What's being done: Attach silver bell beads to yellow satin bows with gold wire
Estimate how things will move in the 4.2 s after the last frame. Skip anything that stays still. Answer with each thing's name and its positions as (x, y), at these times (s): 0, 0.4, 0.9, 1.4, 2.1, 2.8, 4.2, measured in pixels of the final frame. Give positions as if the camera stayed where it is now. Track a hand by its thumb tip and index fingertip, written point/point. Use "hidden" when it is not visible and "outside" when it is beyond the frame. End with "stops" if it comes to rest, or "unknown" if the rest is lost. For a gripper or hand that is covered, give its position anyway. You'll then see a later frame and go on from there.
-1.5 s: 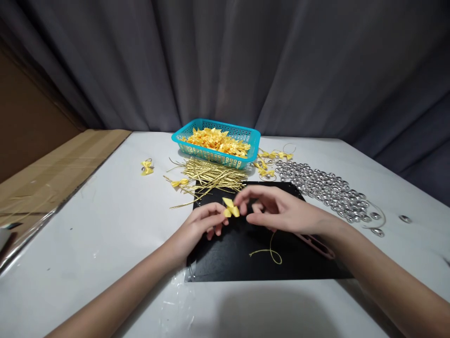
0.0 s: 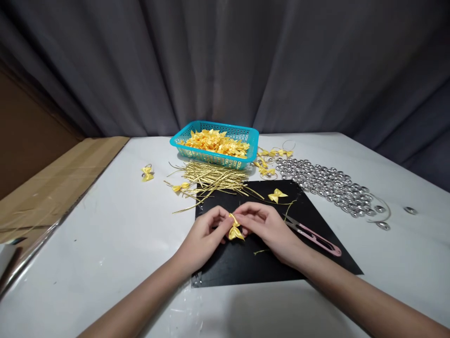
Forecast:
yellow satin bow: (235, 228) (240, 219) (235, 218) (237, 216) (237, 227) (234, 225) (239, 220)
left hand: (237, 217)/(233, 227) (238, 223)/(232, 217) (225, 215)/(227, 215) (229, 219)/(229, 219) (229, 224)/(232, 228) (226, 223)/(224, 227) (230, 223)/(230, 227)
right hand: (234, 216)/(234, 215) (239, 211)/(241, 212) (240, 213)/(244, 221) (231, 226)/(237, 232) (239, 224)/(239, 225) (241, 227)/(238, 228) (230, 226)/(237, 233)

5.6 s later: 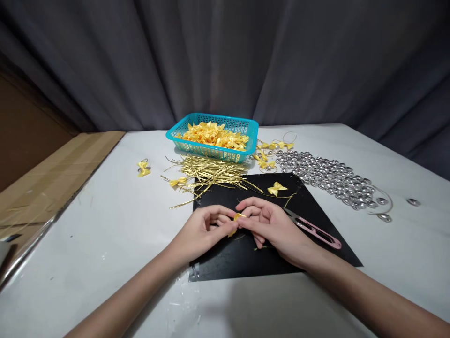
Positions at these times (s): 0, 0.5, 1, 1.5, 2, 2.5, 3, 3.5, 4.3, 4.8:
yellow satin bow: (236, 223) (231, 217) (234, 220) (231, 219) (230, 216) (240, 212) (237, 217) (234, 227) (240, 226) (235, 223)
left hand: (242, 226)/(239, 223) (237, 211)/(231, 215) (235, 215)/(236, 221) (237, 212)/(232, 219) (233, 208)/(230, 215) (235, 215)/(231, 218) (234, 219)/(233, 220) (231, 222)/(233, 224) (234, 223)/(236, 227) (228, 220)/(231, 220)
right hand: (235, 219)/(236, 211) (227, 229)/(237, 232) (222, 232)/(233, 230) (235, 217)/(237, 216) (234, 215)/(241, 223) (235, 214)/(240, 223) (242, 211)/(236, 202) (238, 223)/(238, 225) (239, 222)/(243, 228) (241, 219)/(241, 223)

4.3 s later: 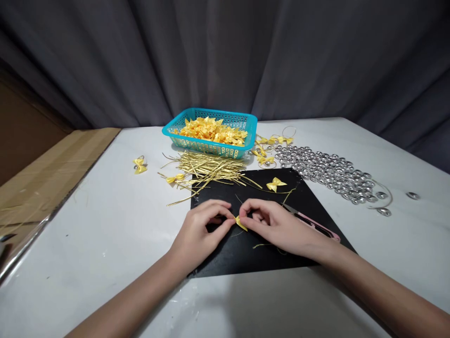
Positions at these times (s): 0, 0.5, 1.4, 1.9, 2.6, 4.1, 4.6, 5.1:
left hand: (232, 220)/(234, 223) (226, 217)/(230, 216) (225, 218)/(224, 221) (223, 219)/(224, 221) (227, 221)/(226, 227) (231, 223)/(228, 231) (231, 217)/(226, 227) (233, 224)/(224, 216)
right hand: (238, 218)/(242, 224) (239, 215)/(239, 219) (241, 216)/(243, 222) (243, 209)/(245, 218) (239, 223)/(233, 225) (230, 230)/(239, 233) (235, 219)/(234, 214) (235, 214)/(238, 219)

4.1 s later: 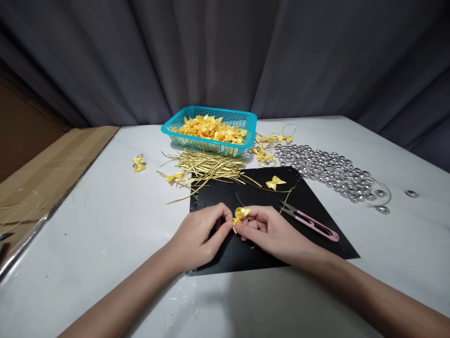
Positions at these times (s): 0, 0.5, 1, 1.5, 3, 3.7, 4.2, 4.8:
yellow satin bow: (239, 218) (234, 219) (232, 216) (232, 214) (233, 211) (234, 204) (235, 210) (236, 209)
left hand: (230, 221)/(227, 229) (230, 216)/(225, 226) (232, 223)/(223, 215) (231, 210)/(228, 209) (226, 207)/(222, 203) (234, 208)/(233, 210) (232, 209)/(233, 209) (234, 211)/(226, 203)
right hand: (229, 228)/(238, 231) (234, 217)/(234, 213) (234, 212)/(237, 218) (232, 209)/(238, 220) (238, 205)/(237, 214) (241, 211)/(239, 214) (244, 201)/(243, 206) (241, 203)/(246, 206)

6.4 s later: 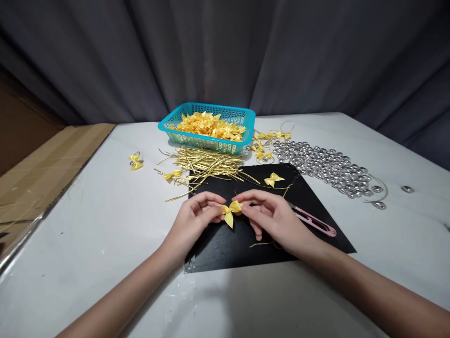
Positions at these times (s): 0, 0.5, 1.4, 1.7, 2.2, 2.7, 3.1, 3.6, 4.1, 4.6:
yellow satin bow: (231, 212) (231, 211) (229, 214) (229, 212) (228, 212) (233, 213) (232, 214) (230, 213) (234, 215) (239, 223)
left hand: (227, 207)/(225, 204) (227, 206)/(225, 207) (239, 212)/(236, 212) (237, 213)/(234, 213) (230, 206)/(228, 209) (235, 213)/(231, 212) (232, 213)/(224, 209) (227, 206)/(219, 204) (230, 208)/(221, 205) (236, 216)/(226, 211)
right hand: (239, 207)/(234, 203) (234, 212)/(234, 207) (234, 209)/(234, 211) (234, 209)/(236, 212) (233, 216)/(240, 222) (231, 213)/(236, 214) (233, 216)/(233, 208) (237, 208)/(239, 213) (239, 210)/(243, 218) (239, 213)/(253, 224)

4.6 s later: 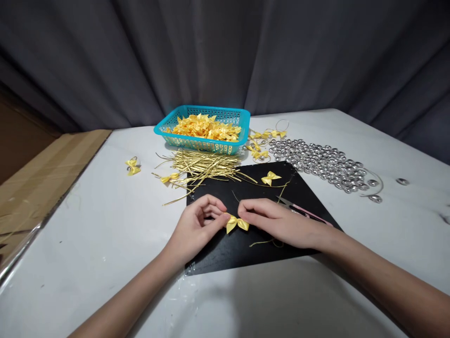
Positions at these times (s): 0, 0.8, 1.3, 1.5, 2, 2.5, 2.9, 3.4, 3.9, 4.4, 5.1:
yellow satin bow: (237, 223) (230, 213) (232, 216) (230, 207) (231, 209) (237, 202) (231, 205) (226, 205) (228, 210) (231, 216) (232, 215)
left hand: (233, 216)/(224, 212) (229, 209)/(217, 203) (229, 210)/(215, 203) (224, 205)/(211, 201) (225, 207)/(220, 203) (228, 208)/(219, 208) (231, 209)/(230, 213) (231, 207)/(227, 212) (233, 217)/(229, 215) (232, 222)/(234, 224) (229, 215)/(230, 212)
right hand: (237, 213)/(250, 224) (233, 215)/(242, 209) (237, 213)/(242, 203) (238, 208)/(237, 199) (235, 208)/(238, 210) (240, 208)/(244, 214) (242, 220)/(237, 224) (244, 216)/(240, 219) (232, 213)/(238, 218) (230, 217)/(231, 208) (231, 209)/(237, 209)

